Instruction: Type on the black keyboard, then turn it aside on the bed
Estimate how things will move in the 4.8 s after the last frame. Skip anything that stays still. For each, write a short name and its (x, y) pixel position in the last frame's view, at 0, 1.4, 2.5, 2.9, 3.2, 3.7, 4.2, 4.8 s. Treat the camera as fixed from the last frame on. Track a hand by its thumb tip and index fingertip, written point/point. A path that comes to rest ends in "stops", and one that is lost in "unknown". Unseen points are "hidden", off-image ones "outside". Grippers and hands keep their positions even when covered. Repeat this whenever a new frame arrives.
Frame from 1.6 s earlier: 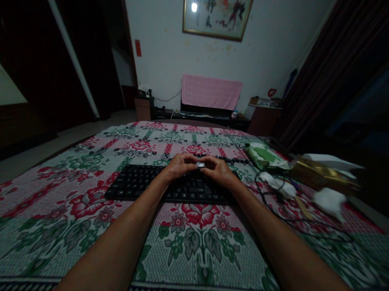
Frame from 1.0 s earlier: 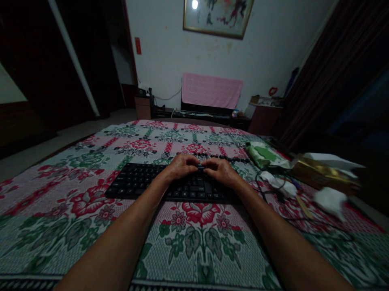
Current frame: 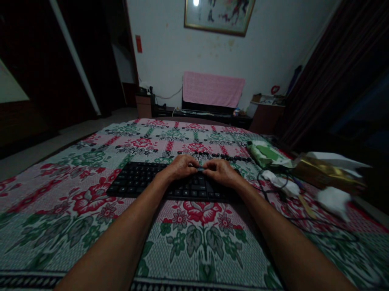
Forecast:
black keycap: hidden hidden hidden hidden hidden (224, 157) (223, 156) (215, 155)
left hand: (197, 171)/(200, 167) (195, 172)/(198, 172) (196, 170)/(198, 169) (196, 170)/(200, 167) (207, 167)/(208, 168) (210, 168)/(211, 170) (209, 168)/(211, 170) (207, 159)/(208, 157)
right hand: (206, 171)/(203, 170) (204, 174)/(202, 173) (205, 173)/(202, 173) (233, 161)/(230, 161) (235, 164)/(233, 166) (230, 159)/(229, 157) (225, 157)/(223, 155) (219, 157)/(217, 155)

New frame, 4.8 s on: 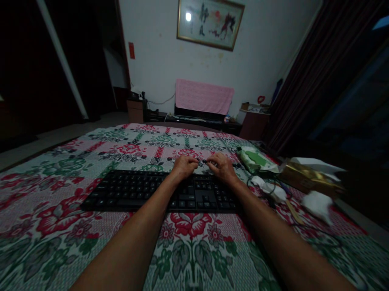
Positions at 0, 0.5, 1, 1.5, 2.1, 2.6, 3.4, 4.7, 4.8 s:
black keycap: (205, 162) (201, 165) (201, 169) (200, 171) (202, 173) (201, 176) (196, 177) (197, 181) (197, 181)
left hand: (197, 165)/(198, 164) (200, 168)/(201, 166) (199, 170)/(202, 166) (199, 172)/(203, 167) (200, 173)/(204, 168) (190, 173)/(192, 170) (191, 176)/(193, 175) (198, 179)/(195, 179) (198, 179)/(195, 179)
right hand: (209, 163)/(207, 161) (205, 169)/(202, 167) (202, 173)/(200, 167) (202, 174)/(200, 166) (204, 176)/(201, 171) (205, 178)/(202, 175) (201, 181)/(197, 180) stops

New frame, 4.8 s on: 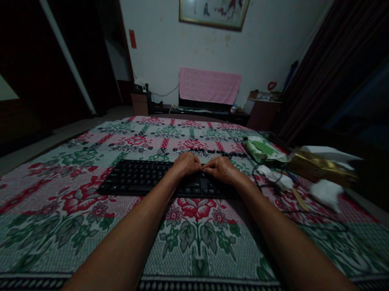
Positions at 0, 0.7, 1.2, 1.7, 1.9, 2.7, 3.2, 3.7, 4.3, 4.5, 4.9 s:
black keycap: hidden hidden (224, 152) (224, 152) (223, 152) (205, 159) stops
left hand: (203, 168)/(200, 168) (199, 163)/(200, 163) (199, 164)/(200, 163) (197, 161)/(200, 161) (197, 161)/(200, 160) (202, 161)/(204, 160) (202, 161)/(203, 161) (202, 160)/(204, 155) stops
right hand: (206, 170)/(201, 169) (229, 155)/(225, 152) (225, 155)/(224, 152) (225, 156)/(225, 155) (224, 155)/(223, 153) (211, 163)/(206, 157) (211, 165)/(204, 158) (208, 165)/(204, 158) (209, 165)/(204, 160) stops

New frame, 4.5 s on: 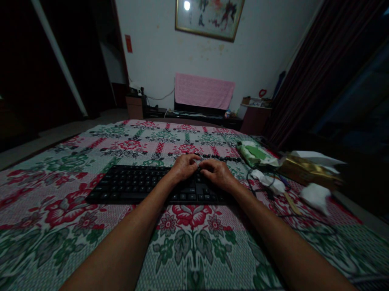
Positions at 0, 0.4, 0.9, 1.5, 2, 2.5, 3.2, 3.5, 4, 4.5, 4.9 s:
black keycap: (200, 167) (200, 167) (207, 167) (206, 171) stops
left hand: (197, 165)/(200, 159) (198, 165)/(201, 160) (195, 164)/(200, 159) (196, 166)/(200, 162) (199, 171)/(203, 169) (202, 174)/(201, 174) stops
right hand: (205, 171)/(199, 166) (206, 172)/(199, 168) (210, 170)/(207, 166) (208, 176)/(206, 174) stops

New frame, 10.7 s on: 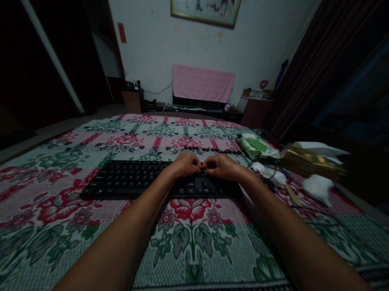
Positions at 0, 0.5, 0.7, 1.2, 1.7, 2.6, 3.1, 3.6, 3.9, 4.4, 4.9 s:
black keycap: hidden hidden hidden hidden hidden hidden hidden (227, 151) (223, 152) (222, 153) (207, 159)
right hand: (208, 173)/(203, 170) (207, 169)/(202, 167) (207, 170)/(201, 169) (204, 168)/(203, 170) (204, 167)/(203, 169) (205, 167)/(205, 169) (205, 170)/(205, 170) (232, 154)/(230, 152) (226, 154)/(223, 150) (224, 154)/(223, 152) (211, 162)/(208, 157)

